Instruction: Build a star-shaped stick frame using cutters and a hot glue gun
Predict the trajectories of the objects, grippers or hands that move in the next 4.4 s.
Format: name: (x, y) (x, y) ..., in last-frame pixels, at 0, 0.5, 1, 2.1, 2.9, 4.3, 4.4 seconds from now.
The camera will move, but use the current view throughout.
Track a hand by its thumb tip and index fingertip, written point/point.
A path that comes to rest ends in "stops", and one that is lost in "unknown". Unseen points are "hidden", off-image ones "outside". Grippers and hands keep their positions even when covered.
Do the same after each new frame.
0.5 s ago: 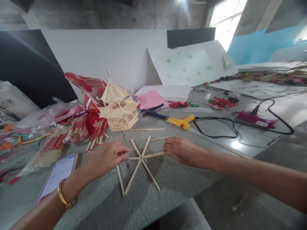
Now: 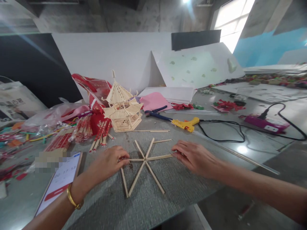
star-shaped wooden stick frame: (145, 160) (144, 160) (143, 161) (143, 159) (143, 160) (137, 163) (137, 161)
left hand: (129, 160)/(129, 162) (127, 164)/(122, 167) (126, 173)/(123, 181) (124, 165)/(125, 166) (121, 163)/(124, 162) (120, 179)/(120, 186) (120, 178)/(120, 185)
right hand: (174, 155)/(173, 156) (160, 180)/(161, 180) (163, 167)/(166, 172) (158, 137)/(160, 142) (156, 143)/(159, 145) (166, 133)/(165, 135) (165, 134)/(164, 136)

